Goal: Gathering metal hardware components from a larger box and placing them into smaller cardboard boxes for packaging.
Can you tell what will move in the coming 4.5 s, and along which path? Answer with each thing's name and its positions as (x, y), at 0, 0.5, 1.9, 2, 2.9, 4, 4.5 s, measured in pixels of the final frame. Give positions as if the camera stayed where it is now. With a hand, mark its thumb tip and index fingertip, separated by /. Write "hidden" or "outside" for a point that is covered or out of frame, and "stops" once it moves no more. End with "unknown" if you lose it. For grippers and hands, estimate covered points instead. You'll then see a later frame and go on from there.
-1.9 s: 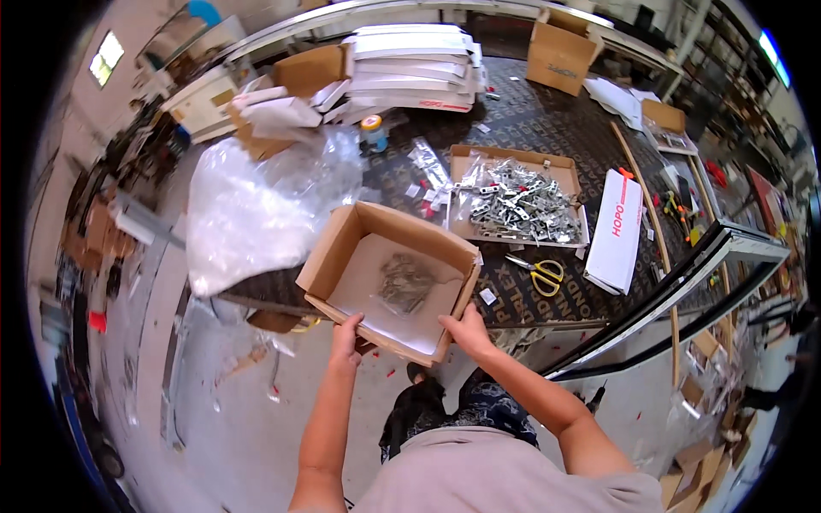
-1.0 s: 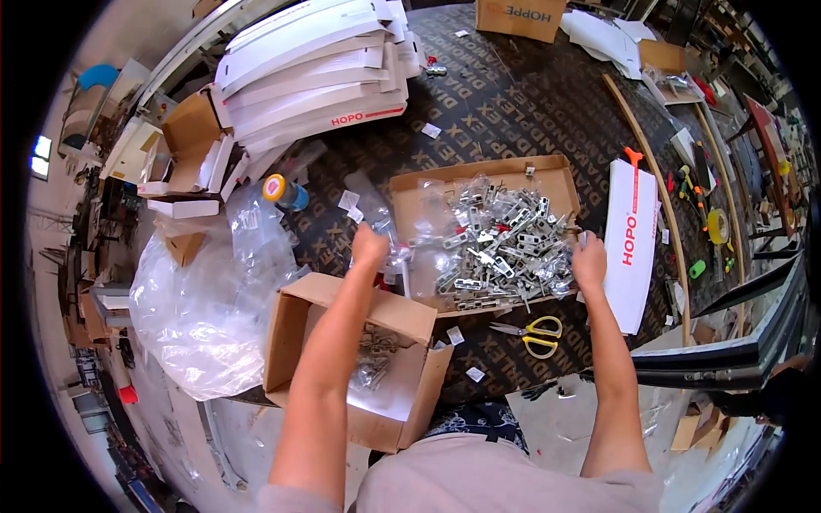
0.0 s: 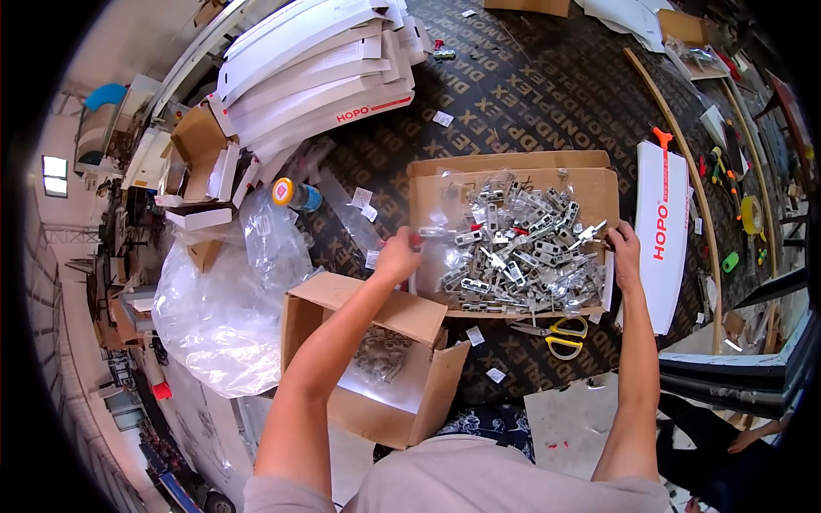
flat cardboard tray with handwriting: (513, 233) (513, 248) (529, 200) (531, 188) (415, 285) (394, 319) (380, 328)
pile of bagged metal hardware: (516, 244) (516, 260) (536, 220) (539, 210) (407, 314) (379, 346) (392, 362)
small red plastic part: (416, 248) (412, 241) (404, 171) (397, 160) (297, 290) hidden hidden
left hand: (419, 256)/(410, 238) (414, 250)/(407, 233) (409, 180)/(407, 174) (405, 165)/(402, 160) (298, 299)/(300, 282) (291, 319)/(303, 316) (269, 348)/(272, 329)
right hand: (608, 230)/(605, 219) (601, 252)/(599, 245) (649, 216)/(647, 200) (659, 211)/(657, 195) (487, 344)/(506, 315) (406, 427)/(418, 416) (441, 453)/(452, 446)

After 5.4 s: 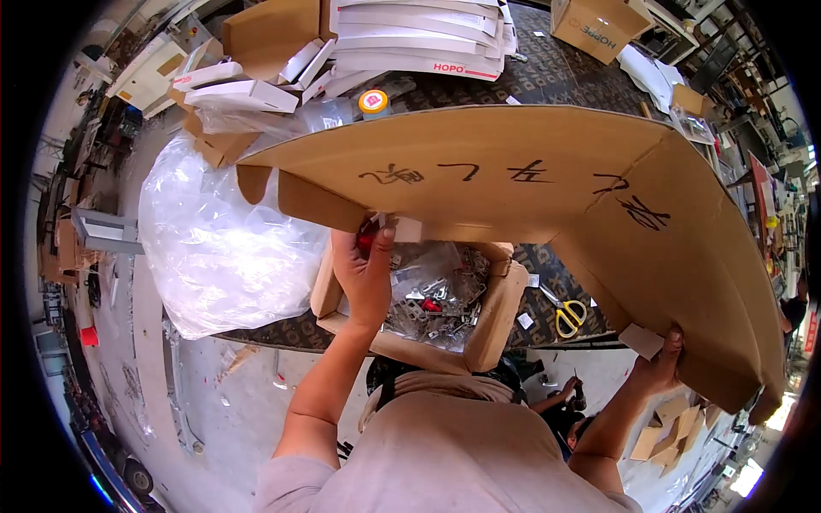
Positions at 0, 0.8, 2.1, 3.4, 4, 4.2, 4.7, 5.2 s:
open brown cardboard box: (423, 305) (423, 285) (382, 321) (392, 289) (427, 277) stops
flat cardboard tray with handwriting: (539, 212) (650, 153) (565, 93) stops
pile of bagged metal hardware: (434, 292) (419, 288) (372, 331) (385, 289) (429, 287) stops
long white HOPO box: (645, 261) (645, 261) (645, 261) (601, 173) (588, 158) (586, 181) (589, 101) (272, 14)
left hand: (385, 227)/(364, 203) (366, 178)/(362, 178) (358, 215)/(350, 217) (372, 192)/(366, 193) (502, 203)/(481, 182) (545, 214)/(532, 193) (545, 169)/(521, 137) (279, 27)/(276, 43)
right hand: (679, 334)/(696, 326) (687, 229)/(683, 227) (523, 140)/(524, 138) (577, 199)/(590, 198) (555, 192)/(567, 176) (591, 220)/(612, 220) (598, 176)/(600, 163) (598, 198)/(593, 189)

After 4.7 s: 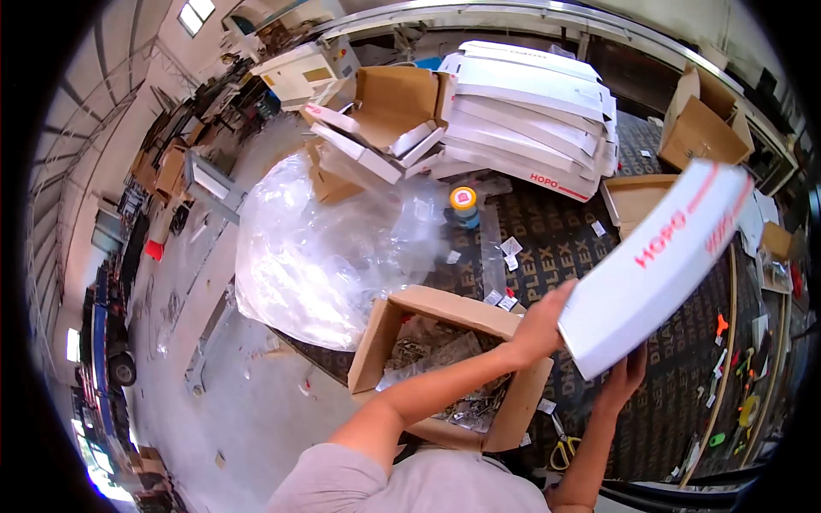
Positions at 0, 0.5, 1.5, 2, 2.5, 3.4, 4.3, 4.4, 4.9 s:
open brown cardboard box: (449, 368) (449, 368) (432, 395) (444, 370) (444, 370) (444, 370) (453, 360) (454, 362) (473, 356)
pile of bagged metal hardware: (449, 372) (449, 372) (447, 402) (457, 371) (457, 371) (457, 371) (461, 375) (465, 376) (498, 378)
long white HOPO box: (654, 263) (378, 94) (396, 123) stops
left hand: (578, 324)/(571, 286) (381, 116)/(382, 125) (454, 364)/(476, 357) (512, 298)/(519, 285) (577, 188)/(573, 183) (571, 220)/(577, 212) (458, 308)/(453, 298) (480, 311)/(474, 302) (531, 309)/(527, 293)
right hand: (626, 346)/(642, 329) (615, 368)/(618, 356) (569, 418)/(583, 403) (596, 383)/(603, 375) (597, 321)/(607, 312) (599, 316)/(607, 310) (540, 388)/(553, 371) (516, 407)/(531, 387) (508, 402)/(541, 385)

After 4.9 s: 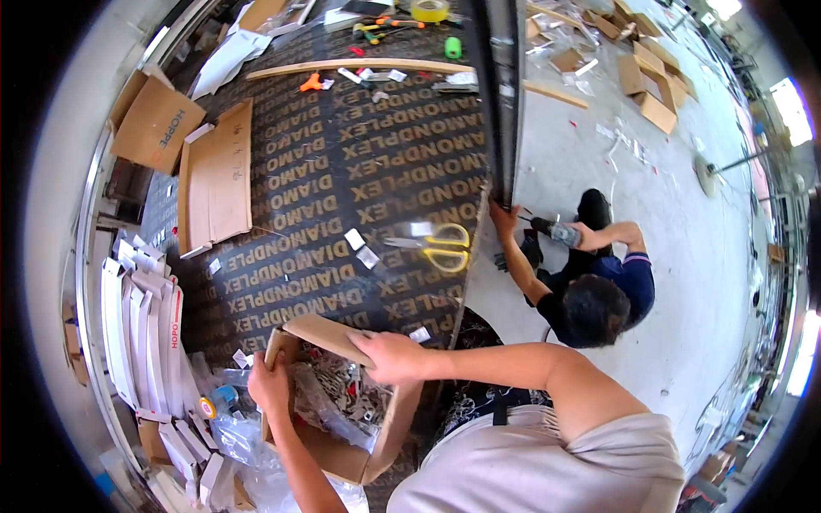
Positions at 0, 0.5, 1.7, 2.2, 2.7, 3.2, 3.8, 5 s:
open brown cardboard box: (340, 398) (373, 411) (384, 410) (387, 394) (391, 395) (387, 406) (401, 398) (471, 412)
pile of bagged metal hardware: (340, 391) (391, 424) (409, 431) (398, 407) (388, 413) (370, 437) (380, 421) (468, 438)
left hand: (278, 355)/(266, 359) (330, 355)/(310, 354) (352, 373)/(329, 357) (363, 441)/(339, 429) (421, 467)/(424, 463) (318, 447)/(293, 438) (340, 444)/(314, 432) (407, 453)/(394, 429)
right hand: (370, 373)/(353, 334) (429, 401)/(426, 384) (457, 399)/(451, 374) (463, 392)/(457, 362) (470, 392)/(467, 359) (397, 414)/(388, 386) (431, 447)/(428, 431) (541, 436)/(544, 414)

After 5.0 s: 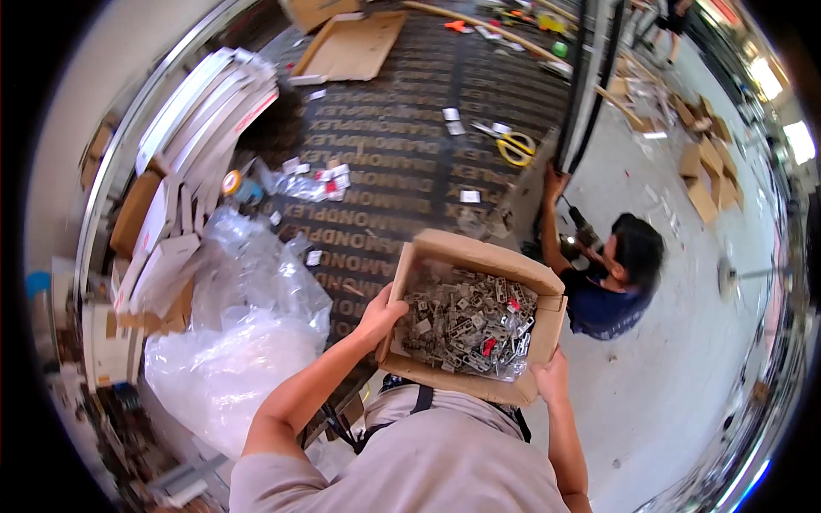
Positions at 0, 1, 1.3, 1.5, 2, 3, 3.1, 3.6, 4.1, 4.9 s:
open brown cardboard box: (471, 317) (594, 407) (641, 386) (663, 364) (704, 276) (675, 104) (670, 86) (628, 31) outside outside
pile of bagged metal hardware: (468, 321) (591, 407) (638, 386) (662, 363) (704, 276) (676, 105) (672, 87) (630, 32) outside outside
left hand: (404, 305)/(398, 284) (617, 380)/(612, 366) (662, 357)/(657, 343) (686, 333)/(679, 323) (706, 265)/(695, 255) (670, 90)/(660, 90) (664, 77)/(654, 74) (621, 29)/(614, 32) outside outside
right hand: (534, 363)/(543, 340) (594, 456)/(600, 450) (644, 435)/(650, 429) (669, 409)/(674, 403) (731, 301)/(731, 292) (706, 113)/(704, 110) (700, 92)/(699, 91) (657, 26)/(654, 24) outside outside

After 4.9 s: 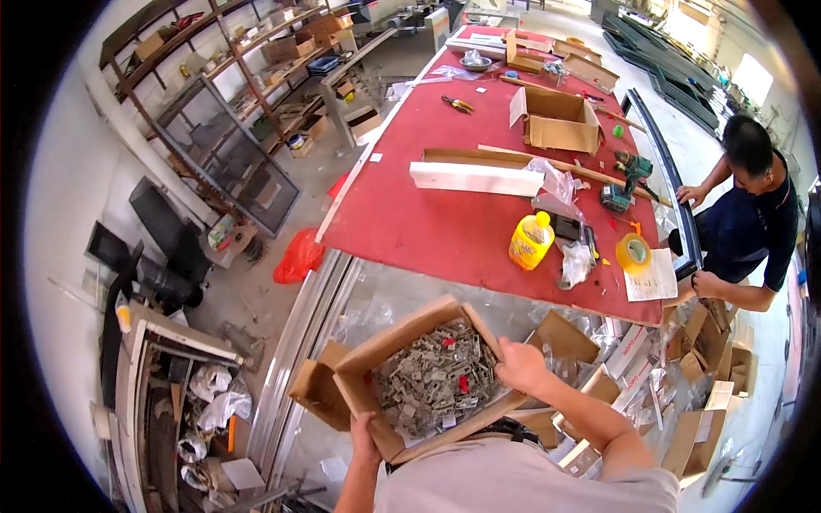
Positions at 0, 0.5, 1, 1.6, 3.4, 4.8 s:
open brown cardboard box: (430, 376) (431, 260) (421, 276) (425, 259) (426, 211) (426, 211)
pile of bagged metal hardware: (434, 378) (433, 269) (424, 289) (429, 272) (433, 230) hidden
long white box with open brown lid: (477, 173) (477, 173) (478, 175) (467, 154) stops
left hand: (372, 414)/(369, 405) (378, 240)/(378, 240) (424, 188)/(415, 198) (407, 166)/(398, 168) (314, 180)/(318, 181) (430, 101)/(436, 98)
right hand: (502, 363)/(501, 346) (488, 286)/(503, 274) (477, 289)/(494, 280) (482, 264)/(496, 258) (352, 212)/(366, 201) (355, 208)/(358, 223)

